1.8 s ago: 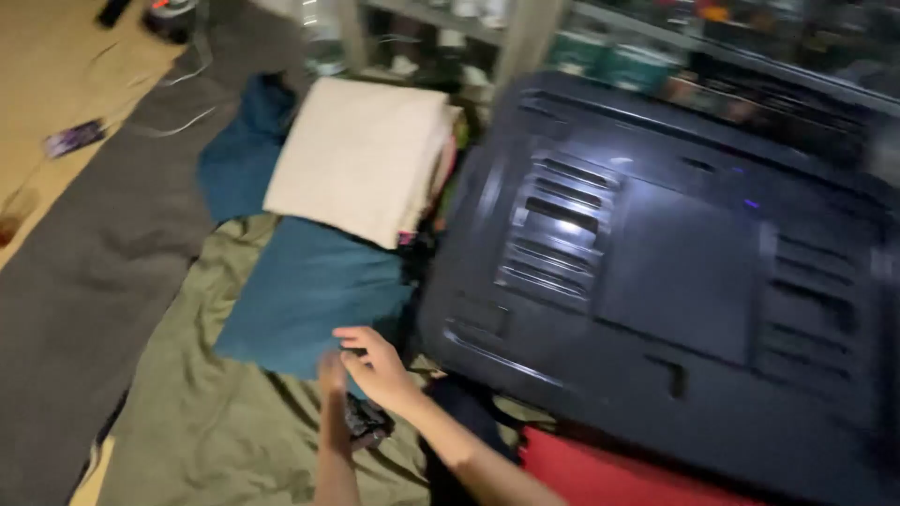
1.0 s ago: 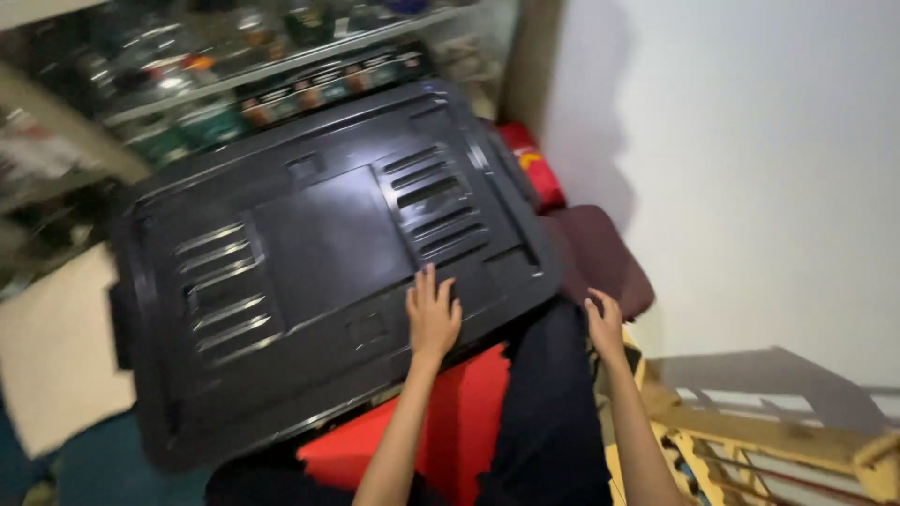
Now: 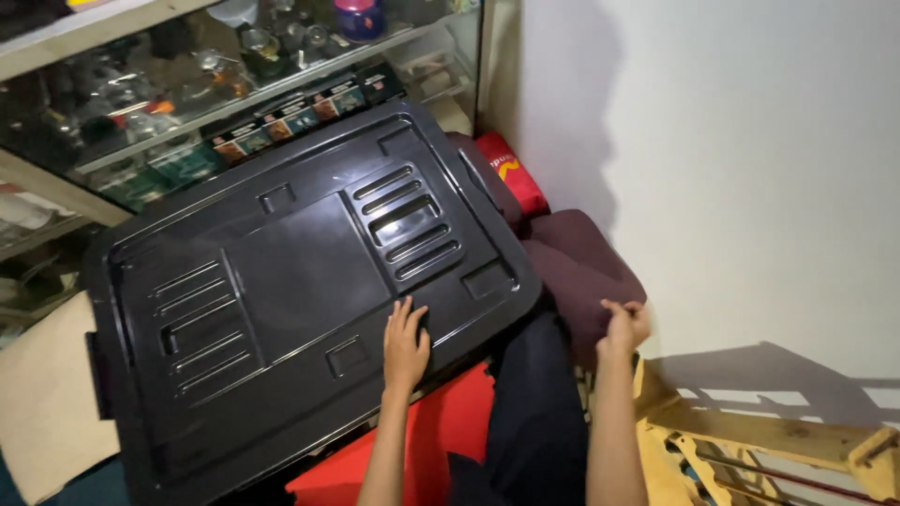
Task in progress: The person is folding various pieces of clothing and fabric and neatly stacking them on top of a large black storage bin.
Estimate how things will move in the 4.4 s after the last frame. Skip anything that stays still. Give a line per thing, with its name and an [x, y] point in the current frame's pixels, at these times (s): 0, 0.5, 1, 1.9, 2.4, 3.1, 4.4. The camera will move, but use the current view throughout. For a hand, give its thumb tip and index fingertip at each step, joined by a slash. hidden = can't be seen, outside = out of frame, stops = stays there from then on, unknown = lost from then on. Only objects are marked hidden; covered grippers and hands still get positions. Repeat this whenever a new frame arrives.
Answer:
maroon drawstring stuff sack: [588, 277] [665, 211] [303, 317] [296, 404] [306, 393] [285, 422] [280, 411]
rolled blue fabric bundle: hidden [779, 230] [319, 256] [243, 384] [253, 381] [224, 410] [229, 400]
left hand: [423, 332]/[426, 310] [375, 357]/[382, 339] [228, 410]/[228, 384] [194, 432]/[190, 399] [188, 442]/[191, 407] [176, 461]/[182, 423] [286, 410]/[278, 384]
right hand: [604, 301]/[626, 308] [674, 195]/[694, 230] [275, 300]/[307, 313] [288, 395]/[282, 393] [402, 345]/[397, 325] [304, 428]/[262, 423] [335, 397]/[325, 374]

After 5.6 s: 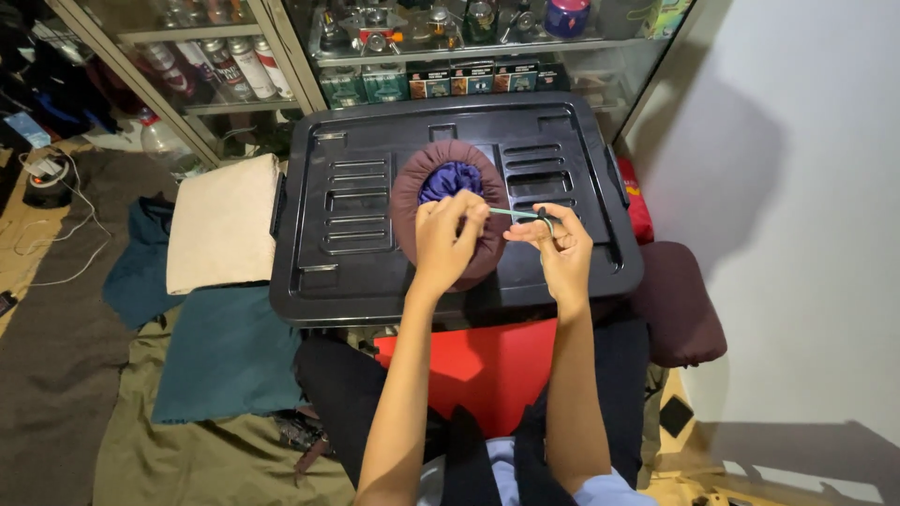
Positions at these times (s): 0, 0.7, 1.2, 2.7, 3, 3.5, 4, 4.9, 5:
maroon drawstring stuff sack: [453, 218] [450, 220] [433, 219] [459, 237] [456, 243] [464, 241] stops
rolled blue fabric bundle: [451, 181] [441, 182] [425, 188] [456, 191] [458, 194] [460, 188] [460, 175] [472, 169] [476, 166]
left hand: [487, 205]/[485, 220] [459, 196]/[457, 220] [489, 218]/[450, 235] [446, 229]/[445, 235] [463, 244]/[457, 243] [461, 238]/[447, 241] [440, 216]/[425, 226] [439, 205]/[430, 209] [446, 208]/[437, 212]
right hand: [540, 221]/[535, 207] [537, 222]/[534, 210] [541, 223]/[542, 211] [559, 216]/[559, 202] [482, 246]/[473, 233] [504, 231]/[513, 232] [508, 188]/[512, 181] [515, 188]/[513, 172] [487, 213]/[480, 197]

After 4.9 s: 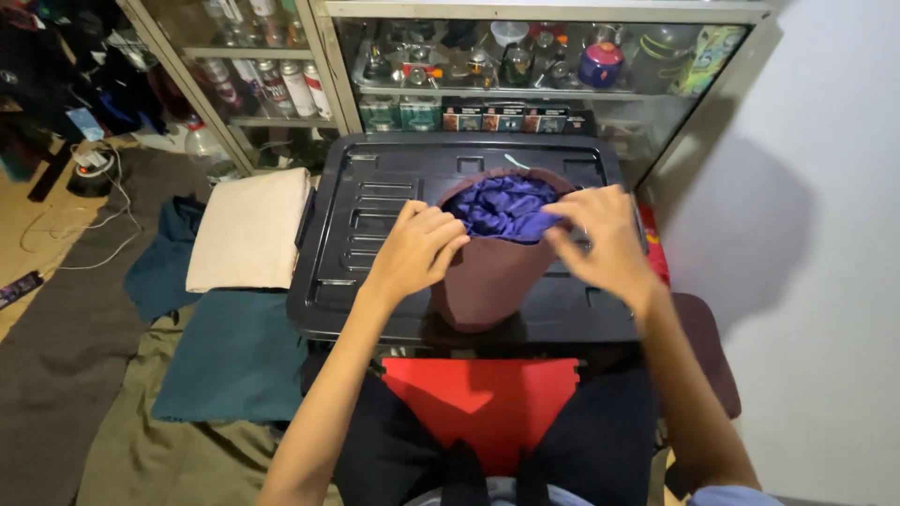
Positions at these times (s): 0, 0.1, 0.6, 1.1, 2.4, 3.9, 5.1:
maroon drawstring stuff sack: [492, 271] [489, 271] [491, 281] [497, 271] [517, 283] [482, 288] [447, 278]
rolled blue fabric bundle: [503, 208] [508, 206] [523, 221] [505, 201] [536, 207] [591, 287] [545, 286]
left hand: [467, 239]/[458, 242] [473, 242]/[464, 245] [478, 256]/[479, 253] [461, 235]/[461, 234] [529, 256]/[538, 258] [368, 256]/[373, 265] [366, 248]/[360, 250]
right hand: [543, 231]/[543, 215] [514, 251]/[509, 236] [519, 272]/[522, 273] [569, 220]/[566, 214] [551, 269]/[537, 231] [536, 300]/[558, 277] [557, 273]/[546, 259]

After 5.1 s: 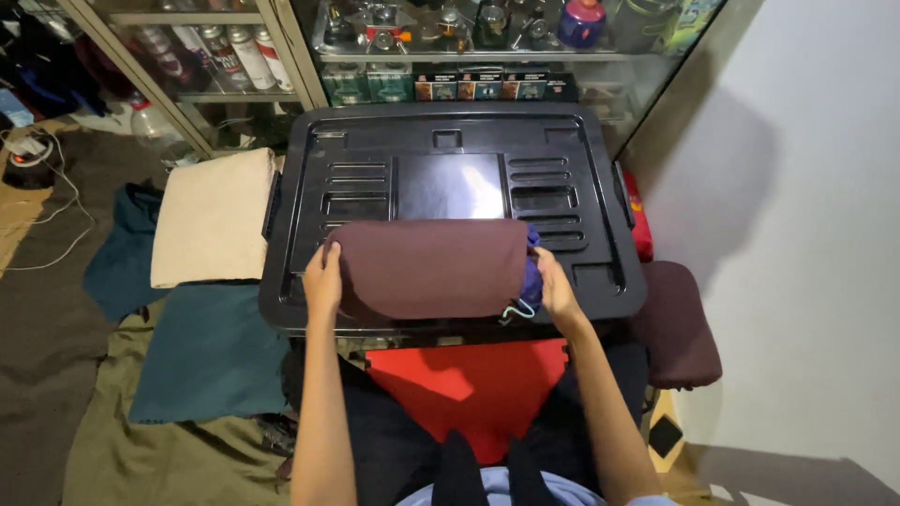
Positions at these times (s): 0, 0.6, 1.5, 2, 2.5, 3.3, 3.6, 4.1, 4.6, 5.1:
maroon drawstring stuff sack: [429, 268] [448, 284] [467, 238] [484, 274] [493, 294] [474, 274] [458, 287] [463, 255] [462, 267] [463, 286]
rolled blue fabric bundle: [532, 271] [551, 241] [565, 198] [591, 255] [607, 288] [567, 247] [553, 239] [566, 230] [563, 247] [561, 254]
left hand: [338, 242]/[333, 242] [338, 265]/[355, 273] [365, 261]/[364, 291] [390, 309]/[389, 320] [393, 293]/[394, 294] [377, 261]/[381, 269] [354, 265]/[358, 286] [352, 259]/[357, 268] [382, 294]/[387, 308] [378, 273]/[374, 276]
right hand: [543, 257]/[531, 242] [546, 229]/[526, 245] [577, 183]/[565, 188] [585, 224]/[572, 223] [580, 243]/[569, 233] [556, 229]/[542, 233] [545, 246]/[539, 260] [574, 193]/[573, 221] [566, 192]/[564, 201] [562, 234]/[552, 225]

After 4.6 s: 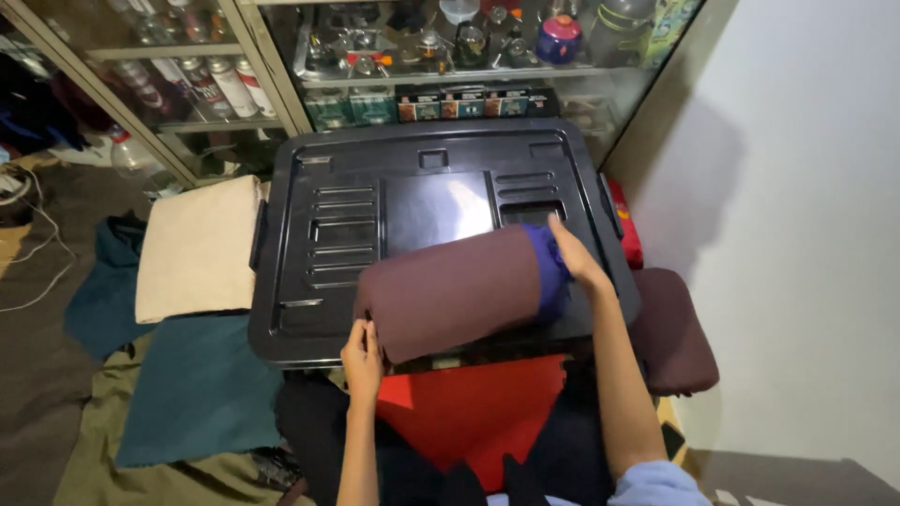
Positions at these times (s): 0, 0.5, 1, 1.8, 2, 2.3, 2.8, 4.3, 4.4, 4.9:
maroon drawstring stuff sack: [450, 292] [451, 314] [457, 316] [456, 303] [458, 306] [456, 310] [455, 307] [447, 296] [447, 286] [450, 288]
rolled blue fabric bundle: [550, 268] [547, 276] [538, 251] [555, 271] [554, 267] [547, 277] [547, 275] [540, 269] stops
left hand: [369, 325]/[376, 339] [364, 306]/[360, 308] [357, 311]/[364, 325] [380, 355]/[385, 347] [385, 367]/[393, 359] [377, 299]/[355, 293] [370, 296]/[369, 307] [385, 274]/[350, 266] [383, 269]/[350, 263] [384, 278]/[373, 276]
right hand: [549, 214]/[548, 221] [548, 255]/[538, 247] [540, 244]/[540, 262] [585, 264]/[592, 253] [557, 223]/[548, 225] [536, 240]/[547, 244] [535, 245]/[549, 261] [534, 240]/[545, 243] [542, 245]/[564, 236] [533, 239]/[548, 240]

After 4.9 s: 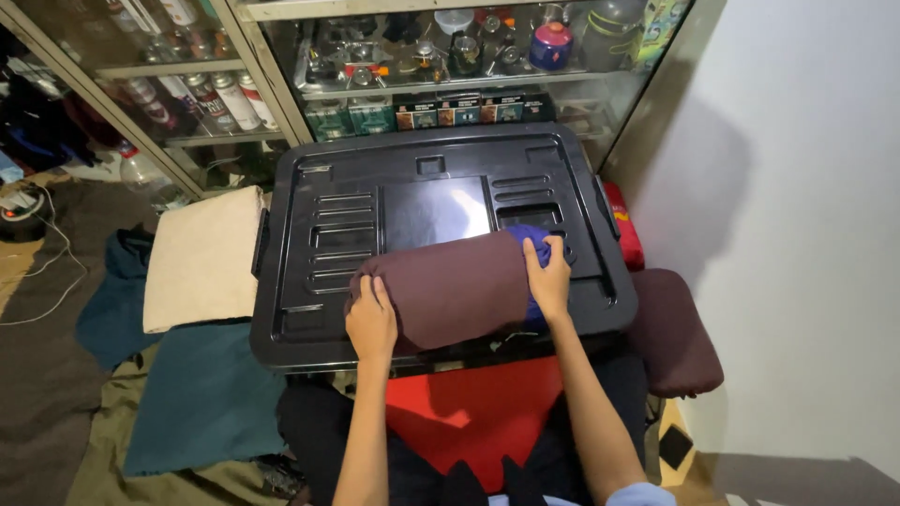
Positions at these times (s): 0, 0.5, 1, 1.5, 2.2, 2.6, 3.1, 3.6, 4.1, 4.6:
maroon drawstring stuff sack: [446, 290] [453, 295] [431, 285] [436, 300] [436, 297] [433, 299] [416, 290] [419, 296] [426, 295] [419, 274]
rolled blue fabric bundle: [536, 263] [539, 263] [527, 253] [537, 267] [534, 281] [528, 279] [525, 273] [522, 280] [526, 284] [513, 255]
left hand: [380, 281]/[370, 279] [393, 312]/[389, 314] [368, 324]/[367, 323] [390, 350]/[389, 352] [393, 260]/[379, 257] [356, 273]/[366, 277] [360, 312]/[371, 313] [369, 331]/[375, 327] [394, 254]/[379, 251] [352, 260]/[358, 256]
right hand: [526, 239]/[541, 240] [556, 223]/[560, 232] [555, 238]/[568, 239] [552, 193]/[573, 183] [521, 245]/[546, 256] [532, 248]/[554, 256] [536, 282]/[569, 271] [504, 231]/[519, 227] [508, 242]/[531, 234] [520, 224]/[534, 220]

